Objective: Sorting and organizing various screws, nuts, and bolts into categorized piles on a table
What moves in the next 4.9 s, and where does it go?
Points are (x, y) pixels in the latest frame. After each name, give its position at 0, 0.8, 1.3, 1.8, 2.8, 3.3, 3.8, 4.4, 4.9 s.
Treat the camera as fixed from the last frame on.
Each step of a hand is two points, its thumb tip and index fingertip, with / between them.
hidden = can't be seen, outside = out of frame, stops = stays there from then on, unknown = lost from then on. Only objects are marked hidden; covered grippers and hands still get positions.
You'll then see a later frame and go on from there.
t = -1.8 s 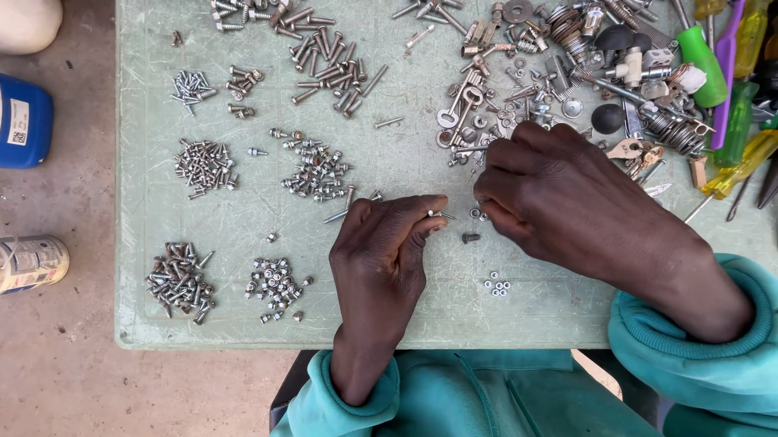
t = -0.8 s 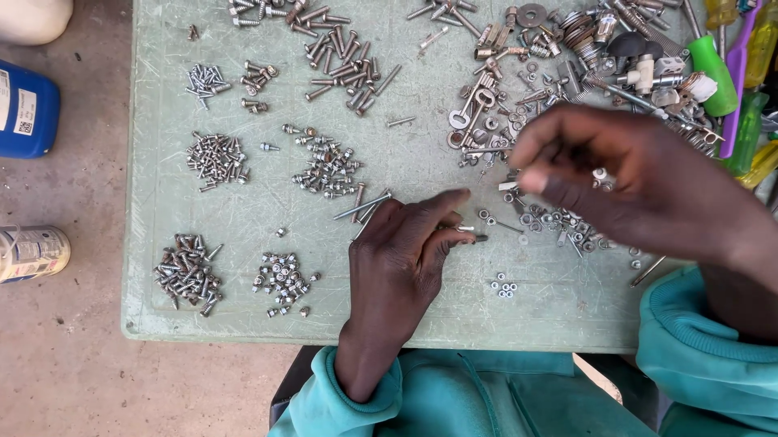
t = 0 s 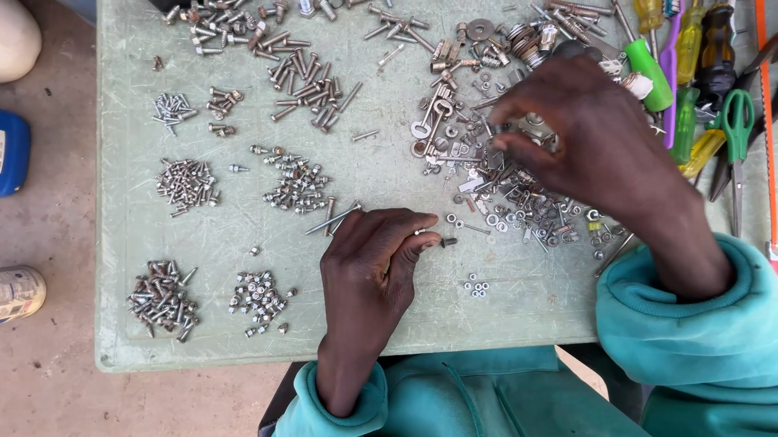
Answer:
thin silver screw: (421, 232) (424, 234) (426, 231) (415, 228) (428, 233) (409, 227) (439, 248) (414, 233) (421, 238)
left hand: (428, 231)/(436, 226) (416, 237)/(437, 223) (420, 235)/(433, 212) (425, 235)/(432, 202) (424, 233)/(433, 234) (410, 227)/(413, 228) (433, 242)/(443, 251) (414, 230)/(417, 230) (417, 237)/(423, 240)
right hand: (497, 146)/(503, 124) (482, 166)/(479, 159) (447, 192)/(429, 183) (474, 158)/(475, 152) (437, 236)/(430, 229) (425, 275)/(440, 275) (454, 242)/(458, 245) (432, 245)/(444, 231) (434, 231)/(441, 240)

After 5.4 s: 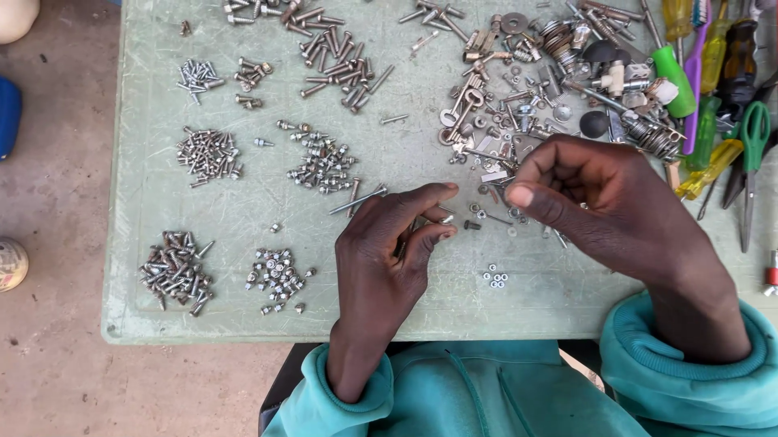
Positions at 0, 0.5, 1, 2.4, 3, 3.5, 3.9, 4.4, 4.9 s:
thin silver screw: (447, 220) (446, 217) (444, 214) (457, 223) (470, 234) (467, 230) (466, 234) (470, 235) (461, 226)
small silver washer: hidden hidden hidden hidden (491, 235) (463, 229) hidden hidden hidden
left hand: (447, 218)/(450, 190) (454, 218)/(465, 210) (450, 211)/(460, 212) (458, 219)/(466, 222) (463, 227)/(472, 235) (462, 227)/(468, 211) (467, 228)/(474, 232) (467, 229)/(473, 234) (457, 224)/(470, 205)
right hand: (510, 198)/(519, 201) (543, 206)/(526, 197) (571, 222)/(541, 209) (524, 228)/(525, 214) (499, 235)/(497, 229) (526, 214)/(522, 204) (520, 228)/(531, 217) (493, 240)/(495, 242) (545, 176)/(535, 170)

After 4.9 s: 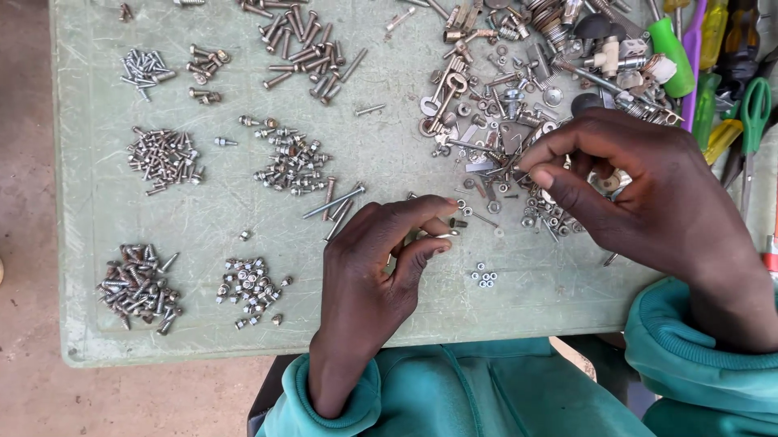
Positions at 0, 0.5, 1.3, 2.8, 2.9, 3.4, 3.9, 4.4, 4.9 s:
thin silver screw: (445, 235) (434, 219) (442, 229) (446, 231) (448, 242) (450, 242) (450, 240) (445, 241) (438, 239)
left hand: (440, 232)/(454, 212) (431, 223)/(445, 201) (439, 230)/(442, 225) (442, 231)/(444, 233) (445, 234)/(446, 240) (442, 236)/(445, 239) (441, 235)/(442, 228) (446, 238)/(451, 237) (443, 237)/(446, 234)
right hand: (535, 177)/(524, 170) (518, 191)/(501, 180) (519, 188)/(527, 183) (501, 194)/(497, 182) (500, 191)/(504, 181) (474, 242)/(476, 242) (486, 207)/(478, 197) (471, 203)/(489, 198) (474, 209)/(494, 201)

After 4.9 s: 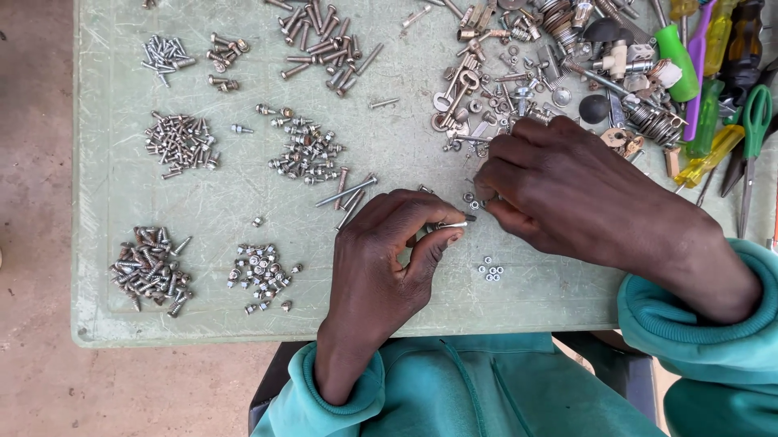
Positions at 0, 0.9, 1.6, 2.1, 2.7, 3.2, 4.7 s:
thin silver screw: (453, 226) (461, 231) (458, 222) (458, 223) (459, 226) (458, 224) (429, 224)
right hand: (485, 202)/(505, 194) (523, 190)/(505, 179) (521, 172)/(504, 159) (507, 175)/(514, 161) (502, 172)/(519, 170) (473, 209)/(479, 208) (452, 243)/(461, 232)

